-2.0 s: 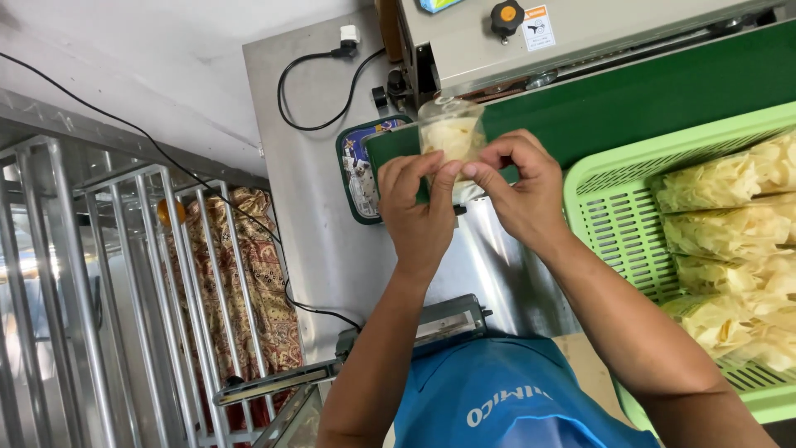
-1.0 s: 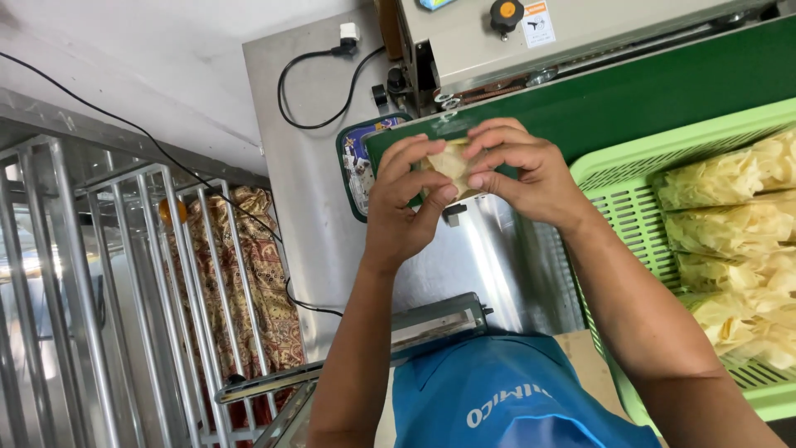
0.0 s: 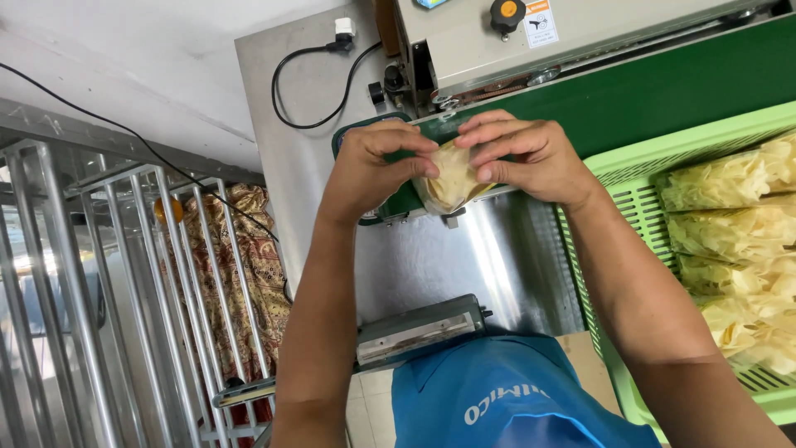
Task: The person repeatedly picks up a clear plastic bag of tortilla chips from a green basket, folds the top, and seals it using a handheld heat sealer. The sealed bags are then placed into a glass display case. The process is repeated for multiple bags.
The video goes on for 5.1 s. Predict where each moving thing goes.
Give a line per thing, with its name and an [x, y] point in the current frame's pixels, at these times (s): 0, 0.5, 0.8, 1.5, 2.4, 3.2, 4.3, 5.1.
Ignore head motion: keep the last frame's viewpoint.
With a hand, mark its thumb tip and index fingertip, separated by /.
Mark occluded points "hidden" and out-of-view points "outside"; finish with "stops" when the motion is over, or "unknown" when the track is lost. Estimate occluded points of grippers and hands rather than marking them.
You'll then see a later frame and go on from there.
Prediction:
clear bag of chips with yellow-green label: [453, 177] [465, 171] [466, 168] [475, 170] [474, 167] [482, 229] [417, 294] [411, 299]
left hand: [440, 172]/[436, 150] [454, 148]/[449, 152] [459, 151]/[428, 154] [466, 159]/[465, 156] [464, 159]/[463, 149] [475, 224]/[466, 211] [422, 335]/[421, 334] [421, 366]/[419, 350]
right hand: [470, 180]/[471, 164] [467, 156]/[474, 148] [472, 154]/[478, 146] [482, 156]/[499, 111] [497, 142]/[487, 144] [510, 214]/[501, 216] [447, 329]/[440, 329] [440, 350]/[435, 345]

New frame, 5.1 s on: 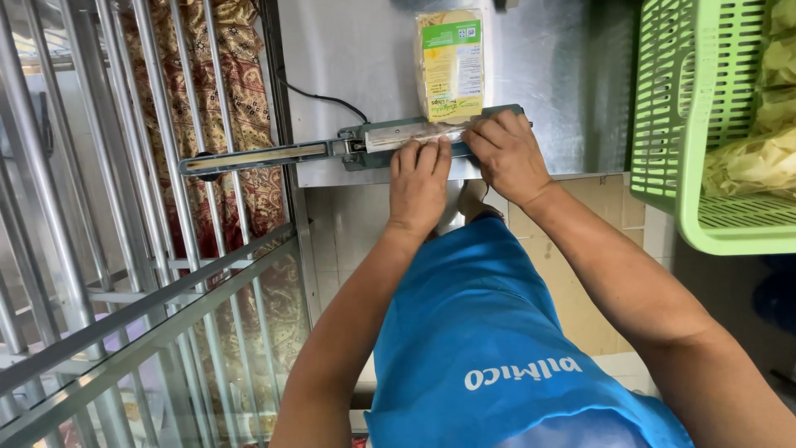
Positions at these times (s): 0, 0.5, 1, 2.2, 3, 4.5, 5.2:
blue-gray heat sealer lever arm: [256, 158] [256, 158] [245, 160] [424, 142] [419, 139] [416, 132] [236, 154]
left hand: [444, 162]/[446, 141] [445, 174]/[454, 138] [440, 177]/[443, 154] [453, 185]/[455, 149] [449, 183]/[455, 147] [448, 177]/[454, 144] [433, 176]/[445, 154]
right hand: [472, 142]/[466, 139] [473, 143]/[469, 141] [304, 162]/[298, 139] [471, 93]/[497, 111] [479, 86]/[494, 109] [484, 82]/[496, 109] [297, 177]/[215, 118]

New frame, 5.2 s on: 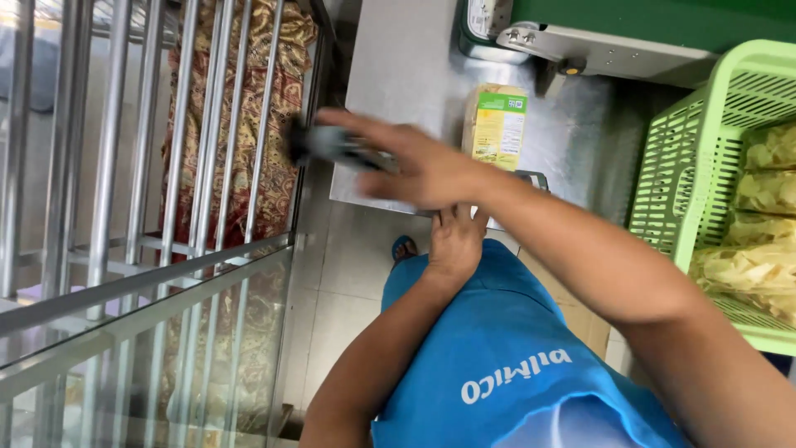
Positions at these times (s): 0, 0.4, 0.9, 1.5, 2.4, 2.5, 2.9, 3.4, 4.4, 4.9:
clear bag of chips with yellow-green label: [496, 127] [495, 134] [496, 128] [500, 120] [14, 189] outside outside hidden hidden hidden
clear bag of chips with yellow-green label: [746, 276] [746, 276] [746, 276] [746, 276] [746, 276] [746, 276] [746, 276] [746, 276] [705, 283] [758, 171]
blue-gray heat sealer lever arm: [351, 149] [300, 165] [318, 164] stops
left hand: [465, 213]/[481, 197] [460, 217]/[465, 210] [481, 163]/[472, 145] [532, 115]/[475, 98] [126, 265]/outside unknown
right hand: [378, 183]/[333, 117] [345, 192]/[328, 166] [504, 191]/[505, 186] [517, 183]/[508, 179] [451, 214]/[447, 207] [439, 226]/[433, 219] [432, 239]/[423, 231] [593, 183]/[592, 191] [795, 255]/outside outside

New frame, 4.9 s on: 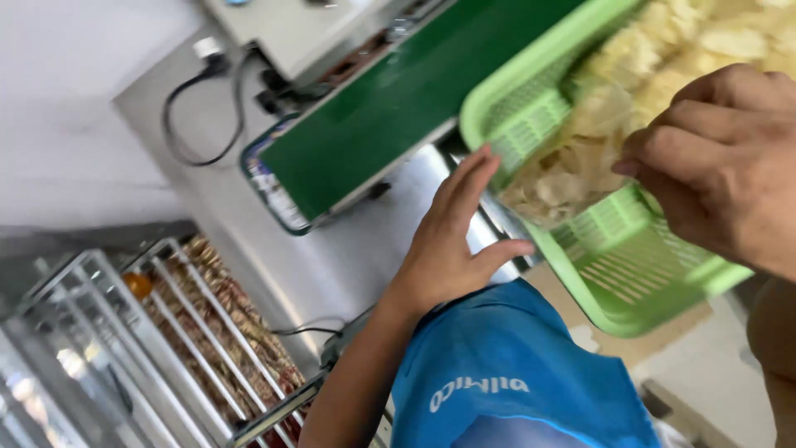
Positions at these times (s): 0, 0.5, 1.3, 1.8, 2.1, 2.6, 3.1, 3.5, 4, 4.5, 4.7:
clear bag of chips with yellow-green label: [575, 162] [353, 119] [359, 111] [351, 93] [355, 93] [372, 106] [387, 128] [391, 136] [397, 140] [392, 142] [391, 142]
left hand: [520, 244]/[492, 160] [363, 168]/[276, 115] [359, 152]/[286, 124] [334, 145]/[304, 126] [325, 129]/[319, 123] [345, 146]/[331, 148] [362, 156]/[346, 150] [337, 128]/[325, 106] [347, 129]/[339, 124] [335, 124]/[319, 113] [337, 132]/[323, 113]
right hand: [610, 156]/[622, 161] [392, 104]/[363, 45] [366, 152]/[352, 99] [356, 119]/[358, 102] [345, 116]/[347, 105] [365, 129]/[365, 112] [366, 132]/[370, 123] [369, 133]/[371, 120] [366, 131]/[367, 119] [366, 130]/[368, 115] [372, 138]/[370, 116]

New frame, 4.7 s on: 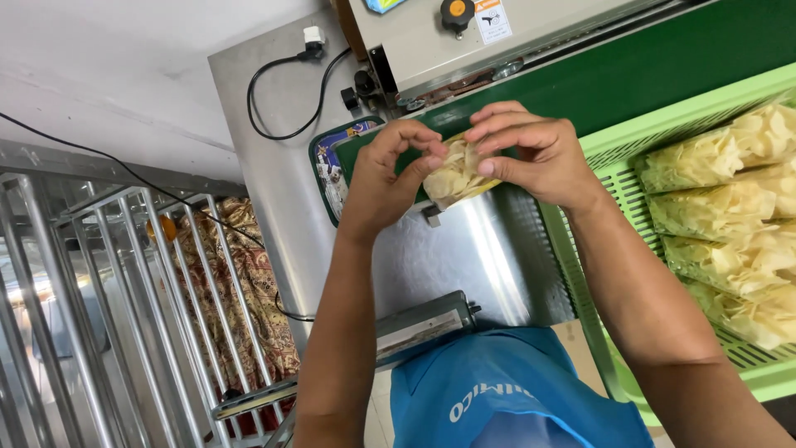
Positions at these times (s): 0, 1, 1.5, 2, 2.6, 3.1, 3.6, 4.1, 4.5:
clear bag of chips with yellow-green label: [459, 172] [456, 170] [452, 161] [464, 161] [471, 151] [466, 152] [469, 158] [482, 175] [480, 186]
left hand: [443, 157]/[437, 137] [438, 154]/[425, 134] [436, 154]/[434, 139] [445, 143]/[443, 133] [472, 155]/[456, 151] [455, 137]/[454, 131] [453, 145]/[452, 141] [459, 154]/[459, 157] [460, 176]/[461, 184]
right hand: [473, 171]/[477, 151] [470, 167]/[474, 152] [469, 184]/[468, 157] [475, 156]/[482, 137] [477, 142]/[487, 132] [481, 132]/[479, 114] [491, 129]/[484, 132] [498, 142]/[493, 137] [501, 161]/[493, 148]

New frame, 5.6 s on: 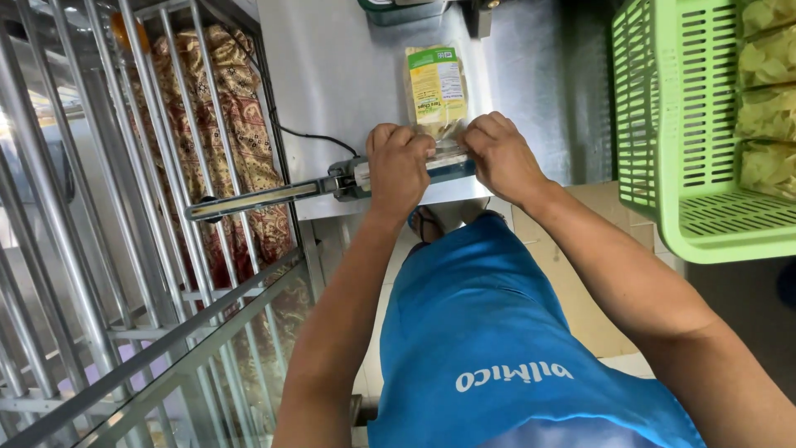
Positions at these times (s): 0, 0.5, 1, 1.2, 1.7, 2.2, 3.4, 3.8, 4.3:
blue-gray heat sealer lever arm: [259, 199] [259, 199] [259, 199] [259, 199] [259, 199] [235, 205] [404, 171] stops
left hand: [428, 142]/[431, 153] [422, 172]/[428, 170] [430, 193]/[439, 168] [436, 196]/[440, 170] [441, 200]/[444, 172] [431, 207]/[435, 180] [442, 208]/[445, 172] [442, 206]/[444, 170] [440, 200]/[442, 169]
right hand: [467, 146]/[466, 150] [463, 164]/[456, 163] [460, 166]/[454, 164] [461, 170]/[455, 166] [451, 172]/[444, 168] [291, 203]/[270, 185] [446, 128]/[475, 139] stops

